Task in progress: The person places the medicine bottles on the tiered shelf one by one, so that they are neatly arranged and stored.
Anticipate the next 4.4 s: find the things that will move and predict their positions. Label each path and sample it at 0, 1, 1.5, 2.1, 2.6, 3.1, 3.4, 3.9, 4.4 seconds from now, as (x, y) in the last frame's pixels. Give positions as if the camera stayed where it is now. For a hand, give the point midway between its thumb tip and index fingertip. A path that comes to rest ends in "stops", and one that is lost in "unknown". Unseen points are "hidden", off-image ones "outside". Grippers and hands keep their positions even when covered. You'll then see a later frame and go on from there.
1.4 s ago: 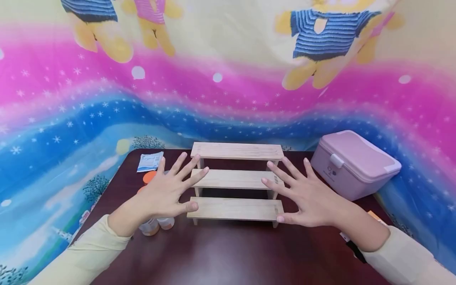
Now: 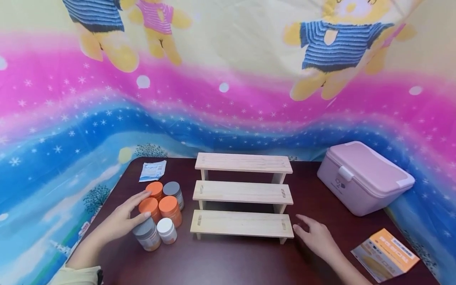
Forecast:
gray-lidded bottle with white label: (147, 235) (147, 235) (148, 232) (147, 233) (126, 223) (132, 193) (148, 171) (197, 145) (211, 145)
left hand: (152, 204) (150, 204) (148, 221) (146, 224) (124, 212) (130, 181) (145, 156) (198, 130) (215, 133)
right hand: (298, 221) (291, 224) (291, 223) stops

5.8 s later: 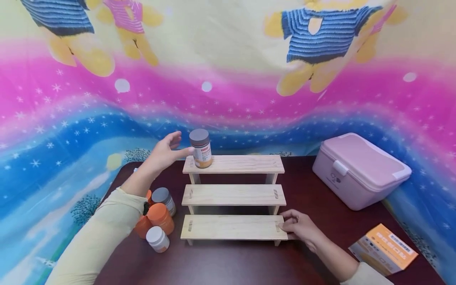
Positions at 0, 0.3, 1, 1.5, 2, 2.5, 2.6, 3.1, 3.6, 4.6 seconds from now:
orange bottle with white logo: (149, 196) (149, 196) (149, 196) (149, 196) (149, 196) (142, 198) (142, 198) (139, 197) (139, 196) (146, 170)
left hand: (188, 139) (170, 140) (149, 152) (147, 170) (152, 189) (149, 193) (148, 193) (143, 190) (140, 191) (142, 160)

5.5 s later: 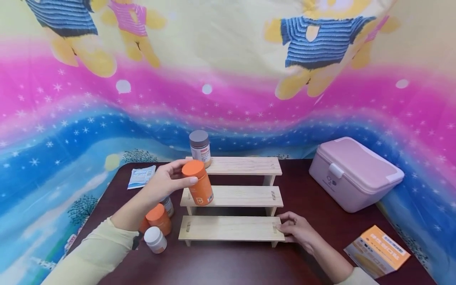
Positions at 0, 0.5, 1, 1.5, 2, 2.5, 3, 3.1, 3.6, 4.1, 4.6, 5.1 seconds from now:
orange bottle with white logo: (198, 183) (217, 183) (238, 162) (234, 153) stops
plain orange bottle: (143, 226) (143, 226) (143, 226) (143, 226) (143, 226) (143, 226) (143, 226) (143, 226) (143, 226) (143, 226) (143, 226) (131, 225)
left hand: (197, 169) (218, 169) (242, 150) (238, 140) (237, 137) (239, 137) (212, 141) (204, 150) (167, 173) (139, 184) (135, 205) (141, 211)

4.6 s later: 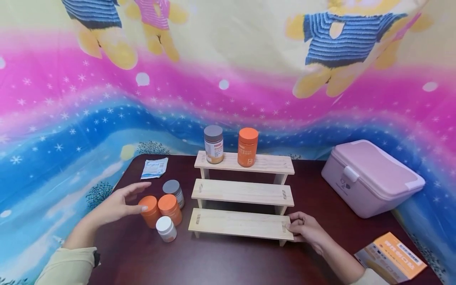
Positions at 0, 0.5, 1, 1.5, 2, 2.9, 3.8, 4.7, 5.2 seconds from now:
plain orange bottle: (150, 211) (149, 213) (151, 212) (151, 211) (149, 203) (168, 174) (278, 172) (283, 150) (281, 150)
left hand: (150, 195) (155, 202) (151, 205) (151, 205) (147, 195) (168, 165) (285, 161) (290, 136) (291, 133)

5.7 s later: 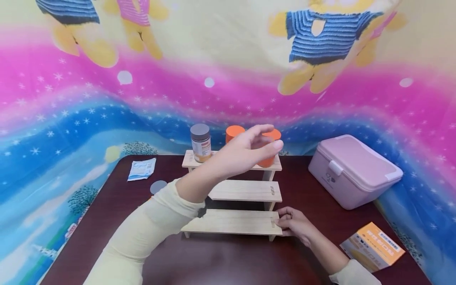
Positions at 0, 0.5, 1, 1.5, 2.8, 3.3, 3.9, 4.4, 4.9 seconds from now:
smaller orange bottle: (159, 211) (159, 211) (159, 211) (159, 211) (159, 211) (157, 206) (159, 192) (182, 179) (196, 175)
left hand: (281, 137) (228, 154) (180, 173) (159, 199) (158, 205) (153, 199) (154, 182) (179, 170) (197, 165)

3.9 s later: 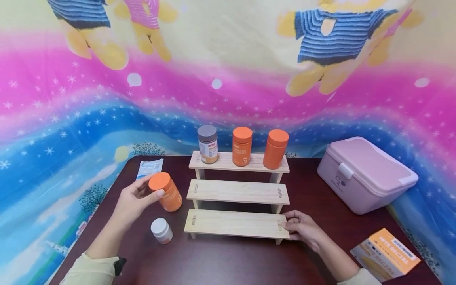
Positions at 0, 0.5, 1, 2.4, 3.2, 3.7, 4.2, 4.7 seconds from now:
smaller orange bottle: (166, 192) (188, 180) (203, 176) stops
left hand: (161, 183) (186, 170) (203, 166) (180, 162) (168, 181) (169, 188) stops

